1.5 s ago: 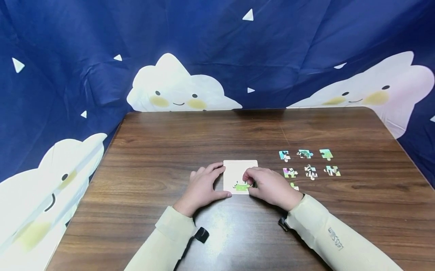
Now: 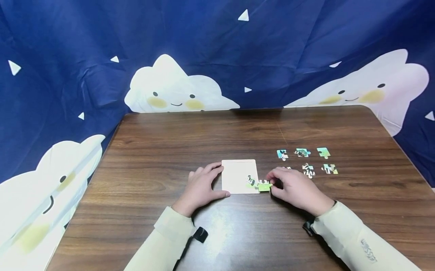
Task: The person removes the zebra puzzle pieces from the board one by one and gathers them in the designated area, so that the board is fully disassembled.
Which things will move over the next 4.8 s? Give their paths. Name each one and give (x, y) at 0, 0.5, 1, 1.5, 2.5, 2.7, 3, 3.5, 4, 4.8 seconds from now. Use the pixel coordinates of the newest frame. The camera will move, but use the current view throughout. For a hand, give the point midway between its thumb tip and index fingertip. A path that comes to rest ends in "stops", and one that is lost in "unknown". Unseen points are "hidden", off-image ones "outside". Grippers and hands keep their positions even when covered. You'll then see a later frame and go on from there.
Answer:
wide green zebra puzzle edge piece: (264, 186) (285, 185) (304, 187) (315, 188) hidden hidden hidden (314, 189) stops
right hand: (275, 183) (296, 183) (315, 185) (326, 187) (311, 184) (303, 184) (291, 184) (269, 184) (260, 183) (260, 182)

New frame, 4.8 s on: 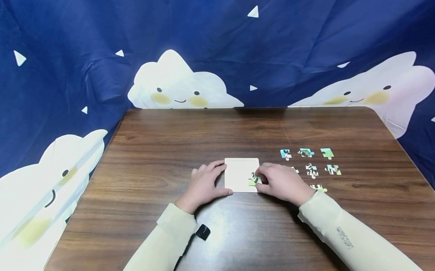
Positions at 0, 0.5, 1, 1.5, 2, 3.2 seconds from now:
green striped zebra puzzle corner piece: (254, 179) (262, 180) (279, 179) (305, 182) (327, 184) (339, 186)
right hand: (263, 181) (270, 181) (286, 183) (313, 186) (336, 188) (347, 189)

